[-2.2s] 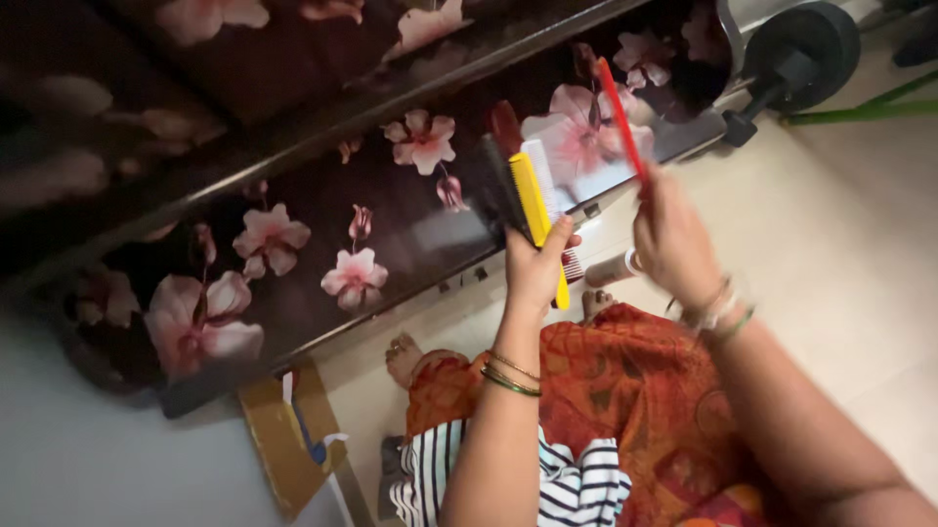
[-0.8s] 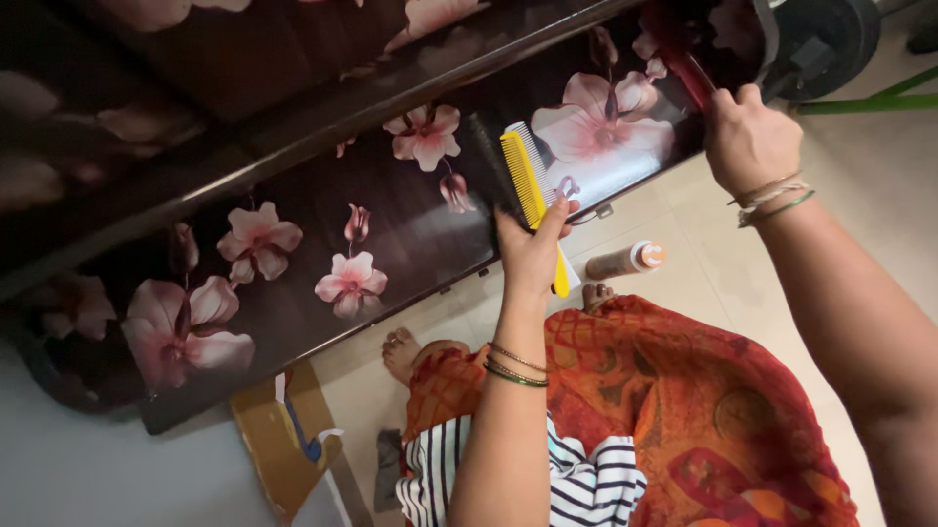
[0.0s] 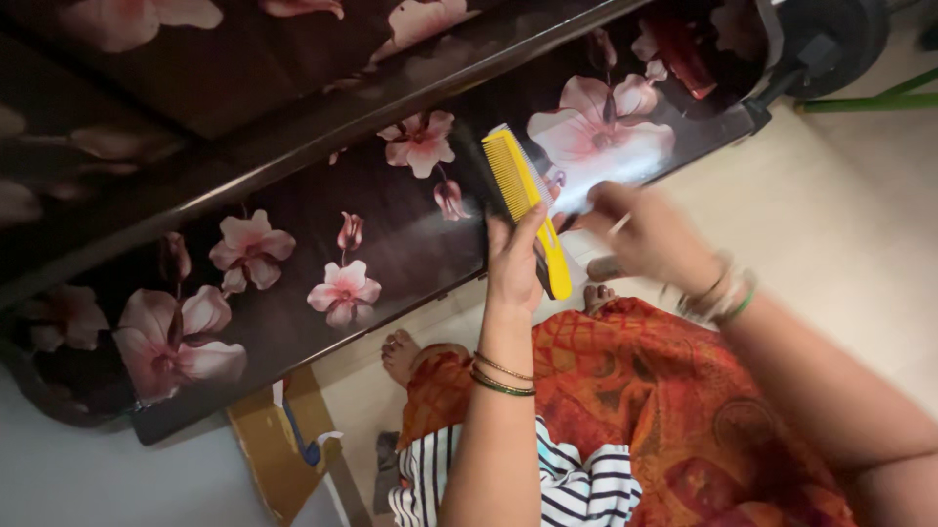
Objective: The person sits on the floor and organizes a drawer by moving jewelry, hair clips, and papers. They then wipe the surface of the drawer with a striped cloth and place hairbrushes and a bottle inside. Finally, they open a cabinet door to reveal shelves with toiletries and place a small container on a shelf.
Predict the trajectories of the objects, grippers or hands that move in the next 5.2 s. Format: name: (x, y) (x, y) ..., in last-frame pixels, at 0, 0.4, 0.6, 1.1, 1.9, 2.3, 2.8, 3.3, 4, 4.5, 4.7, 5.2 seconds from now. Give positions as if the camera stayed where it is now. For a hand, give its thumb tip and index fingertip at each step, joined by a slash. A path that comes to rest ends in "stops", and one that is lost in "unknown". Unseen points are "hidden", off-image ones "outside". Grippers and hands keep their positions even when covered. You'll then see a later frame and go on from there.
yellow comb: (523, 202) (536, 175) (558, 166) (518, 184) (663, 18) (663, 10) (659, 13) (686, 16) stops
white comb: (529, 167) (518, 186) (534, 184) (517, 187) hidden hidden hidden (673, 75) (673, 75) (673, 75) (673, 75) hidden
black round hairbrush: (482, 179) (497, 186) (511, 197) (491, 208) (510, 199) (504, 195) (509, 190) (511, 185) hidden hidden hidden hidden
purple hair clips: (554, 180) hidden hidden hidden (549, 198) (548, 197) (551, 192) (533, 187) (518, 197) (543, 214) (528, 224) (407, 125)
left hand: (540, 207)/(516, 176) (540, 206)/(535, 188) (549, 210)/(542, 196) (538, 200)/(527, 199) (553, 206)/(544, 198) (546, 204)/(541, 198) (549, 206)/(547, 195) (529, 198)/(518, 181) (508, 207)/(490, 191) (521, 222)/(516, 203) (525, 229)/(523, 207) (393, 116)/(388, 92)
right hand: (588, 223)/(593, 210) (575, 223)/(572, 205) (595, 216)/(593, 195) (580, 242)/(571, 200) (677, 64)/(673, 44) (677, 62)/(680, 48) (680, 70)/(679, 48) (549, 265)/(551, 249) (532, 29)/(535, 34) (565, 203)/(560, 199) (574, 203)/(574, 199) (436, 161)/(432, 142)

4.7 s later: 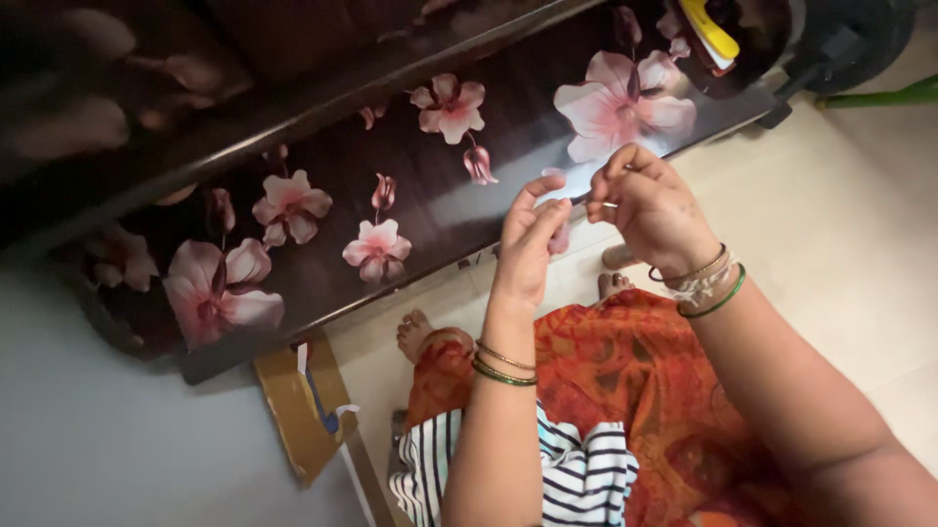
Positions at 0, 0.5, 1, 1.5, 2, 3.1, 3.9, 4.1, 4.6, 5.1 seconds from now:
purple hair clips: (566, 199) (482, 79) hidden hidden hidden outside outside outside outside hidden
striped cloth: (548, 465) (548, 465) (548, 465) (548, 465) (548, 465) (548, 465) (518, 345) (589, 49) outside outside
left hand: (563, 204)/(560, 183) (467, 71)/(464, 48) unknown
right hand: (613, 178)/(614, 174) (510, 111)/(506, 95) unknown

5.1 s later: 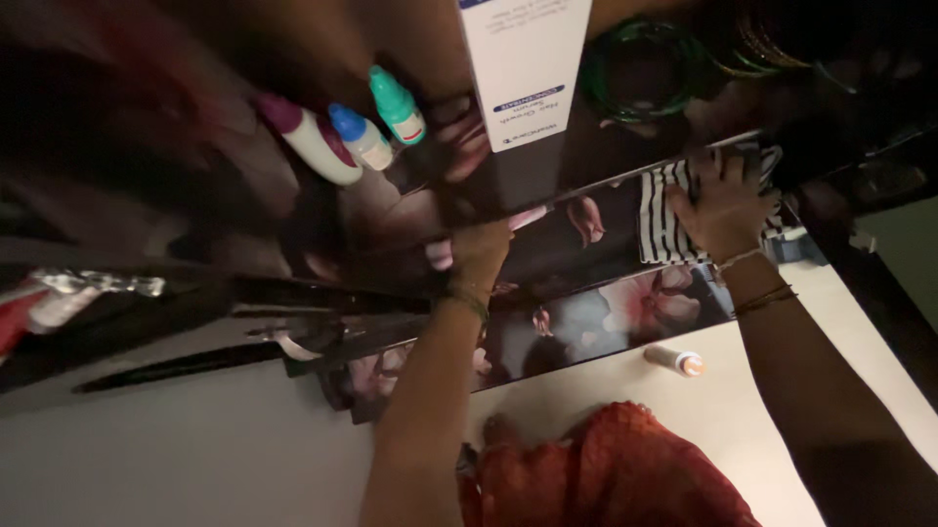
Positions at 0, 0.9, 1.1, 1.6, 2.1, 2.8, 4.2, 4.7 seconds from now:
striped cloth: (701, 208) (568, 296) (544, 314) (671, 270) (597, 430) stops
pink comb: (487, 236) (517, 259) (518, 256) (497, 271) (475, 287) hidden (522, 255) (522, 255)
small clear round container: hidden hidden hidden hidden hidden hidden (826, 397) (720, 395)
left hand: (506, 234)/(500, 232) (559, 224)/(555, 215) (541, 242)/(544, 230) (510, 275)/(485, 254) (516, 296)/(505, 264) unknown
right hand: (667, 194)/(700, 153) (532, 304)/(544, 246) (520, 327)/(519, 273) (630, 314)/(631, 266) outside unknown

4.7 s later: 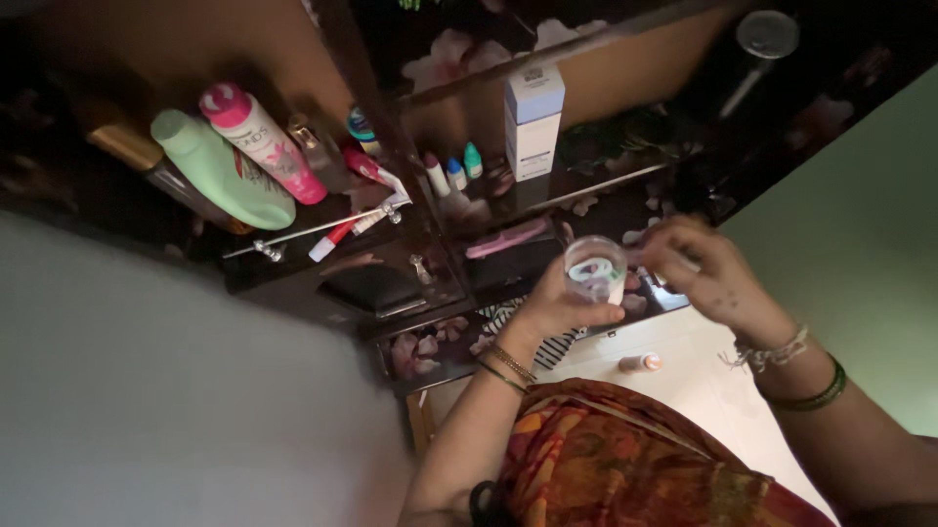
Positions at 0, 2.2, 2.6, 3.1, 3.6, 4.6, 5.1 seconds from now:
red lip gloss with white cap: (331, 240) (331, 240) (331, 240) (326, 230) (321, 219) (309, 263) (456, 286)
slim white cosmetic tube: (372, 218) (372, 218) (372, 218) (372, 218) (372, 218) (359, 269) (531, 272)
pink-red squeeze tube: (372, 170) (372, 170) (390, 141) (405, 118) (415, 102) (407, 97) (407, 97)
left hand: (620, 316)/(619, 262) (558, 231)/(520, 190) (343, 208)/(331, 192) (393, 156)/(400, 158) (362, 217)/(349, 205) (345, 260)/(329, 248) (474, 286)/(466, 271)
right hand: (657, 261)/(651, 256) (638, 148)/(659, 101) (398, 185)/(398, 169) (430, 92)/(427, 68) (417, 49)/(417, 31) (399, 262)/(378, 241) (538, 279)/(535, 268)

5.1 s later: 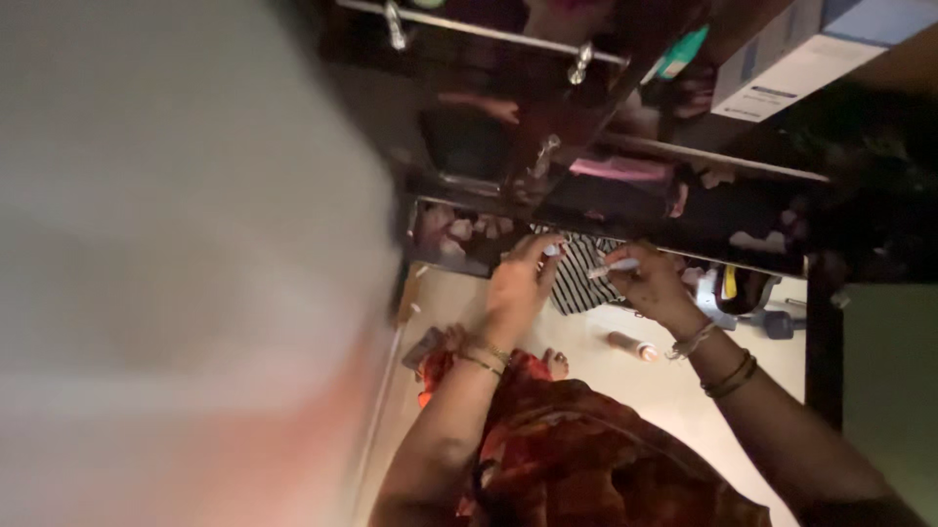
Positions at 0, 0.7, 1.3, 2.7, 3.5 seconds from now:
red lip gloss with white cap: (553, 250) (608, 221) (607, 220) (606, 220) (612, 227)
slim white cosmetic tube: (614, 268) (629, 218) (623, 208) (615, 217) (620, 220)
left hand: (559, 257)/(558, 236) (613, 229)/(604, 216) (608, 225)/(601, 219) (605, 222)/(597, 200) (606, 228)/(602, 211)
right hand: (609, 276)/(610, 264) (623, 221)/(625, 208) (614, 216)/(623, 202) (613, 230)/(620, 215) (616, 233)/(622, 218)

